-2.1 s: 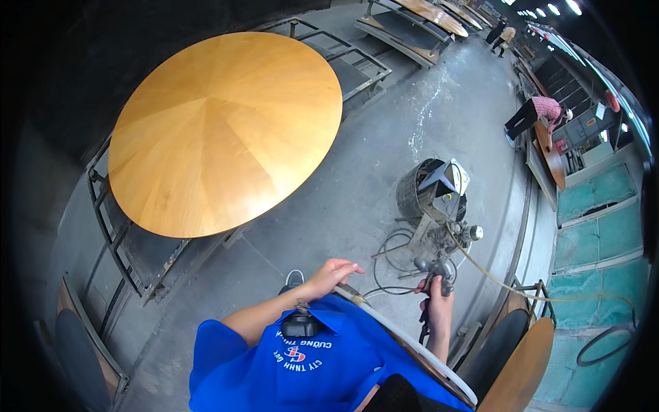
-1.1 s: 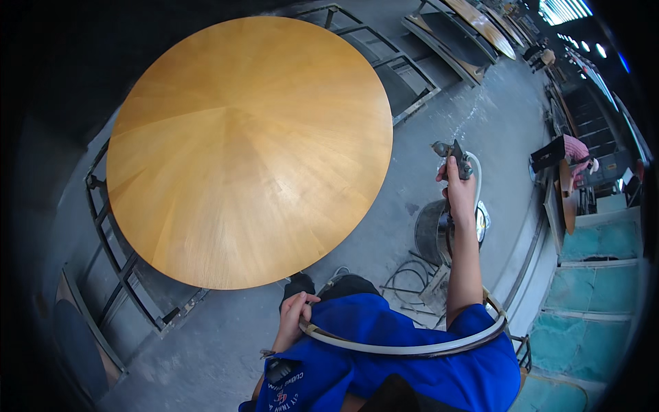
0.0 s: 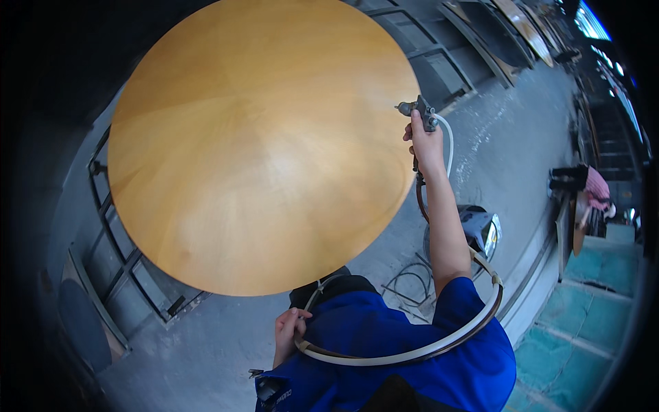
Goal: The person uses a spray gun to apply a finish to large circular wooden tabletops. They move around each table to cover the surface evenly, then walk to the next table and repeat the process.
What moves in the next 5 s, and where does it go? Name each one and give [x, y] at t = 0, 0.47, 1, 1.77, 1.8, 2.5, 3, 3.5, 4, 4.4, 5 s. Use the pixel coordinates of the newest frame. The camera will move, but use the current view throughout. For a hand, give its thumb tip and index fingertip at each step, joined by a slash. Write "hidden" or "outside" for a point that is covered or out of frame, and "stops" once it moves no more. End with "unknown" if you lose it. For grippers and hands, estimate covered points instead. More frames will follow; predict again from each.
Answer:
metal spray gun: [421, 111] [314, 86] [447, 126] [488, 255] [487, 254] [354, 133] [373, 155] [441, 303] [360, 283] [299, 190] [283, 327]
white and brown spray hose: [412, 356] [401, 353] [405, 374] outside outside [406, 383] [381, 408] outside outside outside outside
left hand: [292, 310]/[308, 317] [279, 320]/[297, 325] [286, 318]/[302, 326] [333, 331]/[340, 344] [333, 331]/[341, 343] [295, 334]/[313, 341] [280, 338]/[297, 348] [313, 358]/[321, 368] [311, 371]/[323, 378] [296, 372]/[310, 377] [300, 383]/[317, 386]
right hand: [412, 113]/[410, 117] [306, 89]/[307, 100] [438, 123]/[435, 131] [480, 259]/[477, 249] [480, 257]/[476, 250] [344, 133]/[342, 139] [363, 158]/[360, 164] [430, 314]/[438, 286] [354, 299]/[348, 268] [294, 211]/[289, 175] [282, 342]/[269, 313]

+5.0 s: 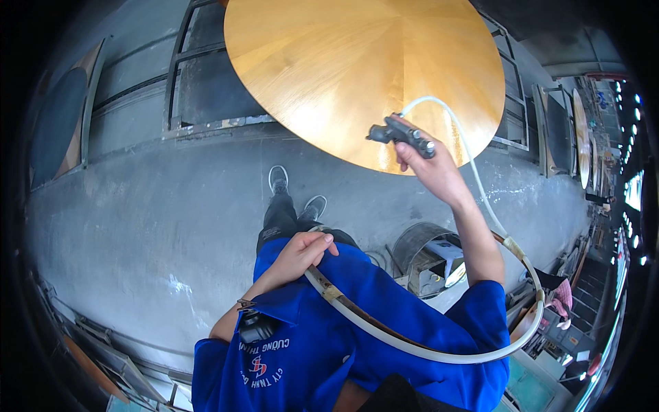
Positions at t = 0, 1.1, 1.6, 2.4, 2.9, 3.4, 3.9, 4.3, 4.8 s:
metal spray gun: [403, 135] [413, 33] [244, 51] [166, 149] [129, 199] [84, 192] [86, 87] [82, 72] [76, 71]
white and brown spray hose: [417, 350] [354, 306] [171, 259] [129, 231] [90, 284] [56, 245] [50, 140] [47, 117] [48, 117]
left hand: [328, 236]/[336, 255] [252, 197]/[264, 217] [189, 133]/[194, 155] [173, 114]/[184, 128] [138, 170]/[142, 183] [94, 166]/[95, 175] [100, 64]/[99, 74] [97, 53]/[95, 61] [105, 43]/[105, 53]
right hand: [395, 145]/[392, 121] [399, 33]/[403, 34] [230, 56]/[249, 49] [143, 153]/[166, 130] [113, 207]/[130, 191] [68, 201]/[86, 192] [76, 92]/[86, 88] [72, 74]/[81, 75] [68, 73]/[76, 80]

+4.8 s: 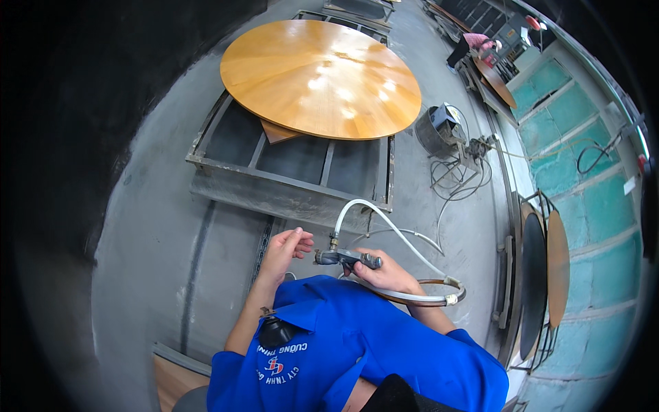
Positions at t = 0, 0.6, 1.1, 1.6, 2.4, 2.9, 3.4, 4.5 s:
metal spray gun: [346, 259] [336, 261] [339, 261] [345, 262] [333, 268] [376, 263] [465, 290] [474, 345]
white and brown spray hose: [412, 298] [399, 312] [398, 316] [398, 319] [394, 319] [381, 328] [422, 326] [467, 323]
left hand: [300, 231]/[311, 237] [302, 248]/[309, 249] [311, 254]/[314, 254] [315, 254]/[318, 251] [300, 249]/[305, 250] [319, 277]/[330, 261] [409, 272]/[405, 270] [481, 296]/[483, 293]
right hand: [353, 266]/[350, 270] [341, 274]/[342, 261] [345, 271]/[344, 265] [350, 269]/[347, 276] [342, 278]/[338, 279] [371, 265]/[359, 278] [466, 297]/[451, 294] [477, 357]/[465, 344]

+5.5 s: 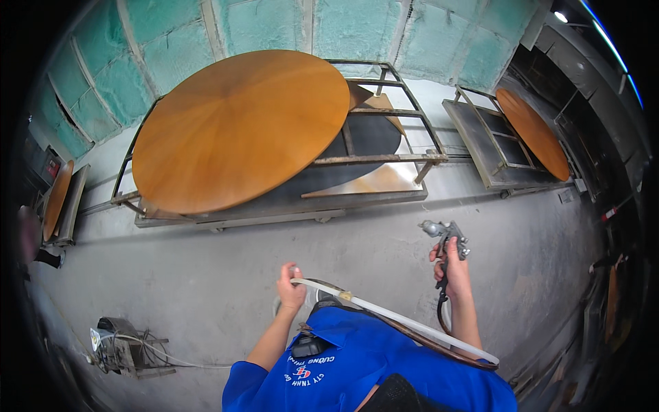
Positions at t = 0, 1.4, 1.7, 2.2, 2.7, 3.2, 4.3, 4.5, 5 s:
metal spray gun: [447, 236] [340, 117] [358, 138] [357, 168] [369, 119] [376, 107] [301, 241] [280, 262] [197, 289]
white and brown spray hose: [391, 316] [331, 356] [344, 360] [357, 368] [343, 285] [311, 275] [334, 393] [311, 406] outside
left hand: [296, 270]/[294, 267] [208, 346]/[216, 352] [212, 320]/[221, 324] [212, 335]/[221, 335] [223, 275]/[230, 280] [206, 276]/[214, 281] outside outside outside
right hand: [453, 237]/[435, 249] [331, 119]/[336, 137] [349, 141]/[350, 163] [353, 170]/[349, 191] [371, 117]/[366, 136] [377, 102]/[373, 117] [296, 248]/[302, 261] [277, 268]/[283, 272] [193, 299]/[201, 296]

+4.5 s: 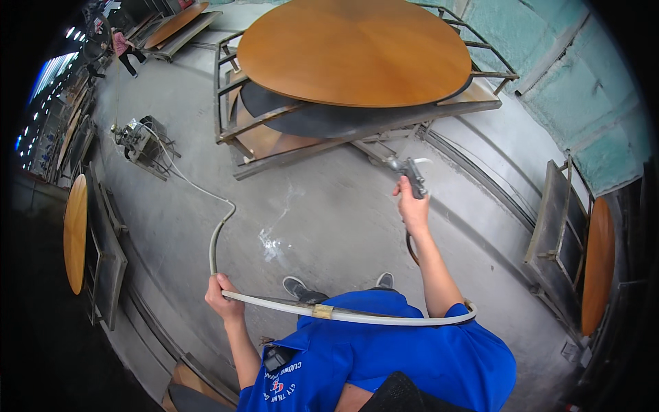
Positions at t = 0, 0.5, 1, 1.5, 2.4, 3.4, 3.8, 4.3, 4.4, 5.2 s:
metal spray gun: [411, 174] [316, 147] [216, 88] [203, 79] [216, 89] [192, 98] [204, 68] [207, 56] [223, 46] [202, 30]
white and brown spray hose: [345, 315] [216, 288] [144, 212] [133, 160] [148, 102] [155, 100] [170, 85] [179, 56] [180, 56] [175, 46]
left hand: [218, 271]/[225, 276] [135, 260]/[144, 265] [95, 225]/[102, 229] [106, 144]/[111, 147] [153, 63]/[154, 66] [183, 58]/[186, 57] [198, 50]/[202, 47] [204, 28]/[203, 31] [198, 31]/[197, 34] [153, 44]/[155, 47]
right hand: [407, 176]/[404, 184] [304, 151]/[310, 157] [207, 92]/[217, 96] [195, 82]/[205, 85] [211, 85]/[217, 96] [191, 93]/[193, 102] [203, 64]/[207, 73] [208, 55]/[207, 63] [220, 47]/[217, 54] [199, 31]/[200, 35]

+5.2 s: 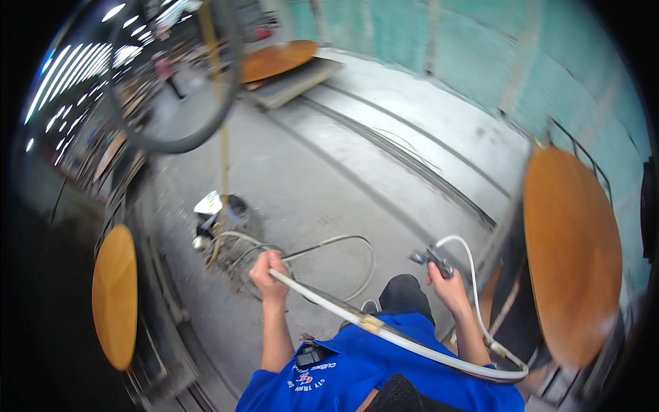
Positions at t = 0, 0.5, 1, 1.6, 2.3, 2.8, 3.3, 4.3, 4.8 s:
metal spray gun: [435, 261] [414, 253] [431, 259] [416, 264] [460, 375] outside [553, 405] hidden hidden
white and brown spray hose: [381, 331] [395, 317] [404, 305] [371, 325] [394, 305] [436, 328] [493, 333] outside [520, 407]
left hand: [273, 253]/[278, 257] [279, 300]/[286, 305] [291, 292]/[297, 297] [262, 241]/[258, 245] [414, 161]/[410, 171] [468, 222]/[454, 224] [481, 259]/[468, 259] [491, 321]/[480, 325] [498, 342]/[485, 348]
right hand: [431, 264]/[430, 276] [413, 258]/[418, 271] [429, 261]/[432, 274] [408, 265]/[409, 276] [444, 372]/[453, 378] outside [554, 408]/[542, 406] unknown

